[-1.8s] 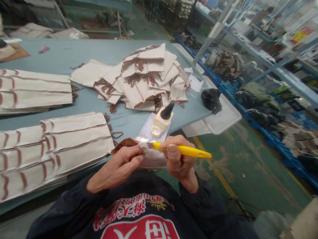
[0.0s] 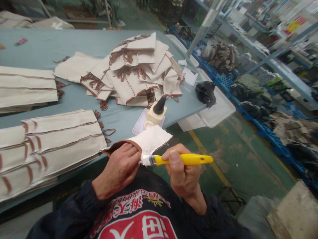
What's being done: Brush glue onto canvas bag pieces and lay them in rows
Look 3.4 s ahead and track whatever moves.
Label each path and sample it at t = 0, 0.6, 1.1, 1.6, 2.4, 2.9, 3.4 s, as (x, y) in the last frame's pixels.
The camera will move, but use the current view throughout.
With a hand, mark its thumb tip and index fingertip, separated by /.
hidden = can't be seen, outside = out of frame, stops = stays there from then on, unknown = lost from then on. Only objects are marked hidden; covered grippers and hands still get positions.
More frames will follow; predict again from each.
yellow-handled glue brush: (176, 159) (185, 150) (181, 139) (194, 134) (192, 122) (255, 101) (255, 112)
cream canvas bag with brown lining: (142, 145) (146, 140) (147, 139) (153, 136) (155, 141) (179, 139) (184, 151)
left hand: (138, 158)/(143, 163) (144, 154)/(150, 159) (145, 149)/(145, 161) (149, 145)/(148, 156) (139, 158)/(144, 152) unknown
right hand: (171, 150)/(163, 158) (178, 141)/(171, 150) (189, 129)/(180, 140) (204, 126)/(194, 136) (186, 121)/(175, 120) (270, 90)/(227, 98) (280, 101)/(229, 105)

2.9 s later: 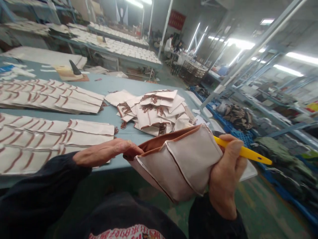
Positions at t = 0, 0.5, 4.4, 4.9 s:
yellow-handled glue brush: (234, 147) (232, 155) hidden hidden
cream canvas bag with brown lining: (174, 163) (174, 170) hidden hidden
cream canvas bag with brown lining: (118, 98) (118, 98) (122, 89) (107, 76)
right hand: (238, 140)/(217, 141) (240, 147)/(217, 146) unknown

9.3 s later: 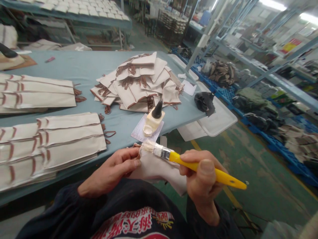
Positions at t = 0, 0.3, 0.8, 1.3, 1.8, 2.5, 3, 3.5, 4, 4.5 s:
yellow-handled glue brush: (191, 164) (185, 163) (190, 172) (191, 161) (206, 164) (182, 169) (187, 162) (178, 166) (180, 145) (167, 153)
cream canvas bag with brown lining: (158, 169) (156, 168) (156, 160) (160, 160) (150, 152) (151, 149) (152, 152) (153, 157) (152, 166) (153, 180)
left hand: (145, 163)/(152, 163) (146, 163)/(152, 162) (149, 159)/(153, 161) (150, 158)/(156, 156) (141, 164)/(145, 175) (140, 165)/(144, 174) (140, 166)/(143, 176) (145, 168)/(147, 178) (144, 177)/(145, 192) (152, 200)/(149, 213)
right hand: (194, 159)/(174, 163) (186, 160)/(172, 162) (189, 174)/(173, 167) (192, 161)/(175, 161) (216, 155)/(195, 161) (189, 159)/(175, 169) (196, 150)/(182, 163) (191, 153)/(176, 167) (179, 148)/(171, 144) (170, 161)/(163, 156)

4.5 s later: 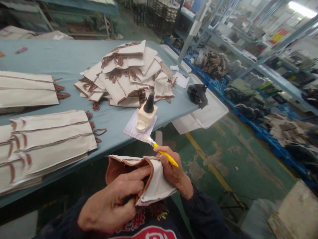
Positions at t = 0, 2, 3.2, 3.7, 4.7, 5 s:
yellow-handled glue brush: (159, 149) hidden (173, 188) (173, 167) (177, 147) (167, 145)
cream canvas bag with brown lining: (144, 178) (146, 180) (133, 156) (137, 157) (137, 155) (150, 169)
left hand: (141, 199)/(139, 213) (136, 169)/(129, 176) (128, 172)/(133, 183) (130, 173)/(137, 181) (131, 170)/(133, 182) (143, 185)/(151, 195)

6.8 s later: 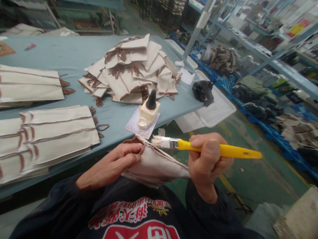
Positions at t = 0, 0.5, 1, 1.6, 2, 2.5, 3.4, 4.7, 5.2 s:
yellow-handled glue brush: (205, 147) (207, 151) (173, 193) (188, 155) (184, 160) (177, 156) (180, 144) (184, 151) (180, 149)
cream canvas bag with brown lining: (152, 165) (147, 152) (142, 144) (140, 142) (138, 147) (140, 147) (154, 163) (151, 163) (149, 158)
left hand: (141, 157)/(145, 166) (138, 160)/(135, 173) (135, 159)/(135, 172) (136, 157)/(137, 167) (137, 158)/(141, 167) (133, 162)/(137, 171) (146, 172)/(158, 167) (144, 160)/(146, 168) (142, 161)/(144, 168)
right hand: (206, 138)/(187, 147) (209, 143)/(192, 153) (158, 199)/(154, 191) (189, 146)/(177, 158) (182, 154)/(170, 163) (183, 146)/(173, 160) (180, 144)/(174, 141) (180, 146)/(172, 153) (176, 144)/(165, 148)

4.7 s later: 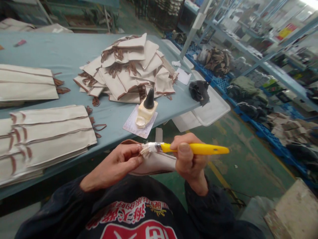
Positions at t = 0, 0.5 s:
right hand: (181, 143)/(172, 150) (176, 142)/(165, 145)

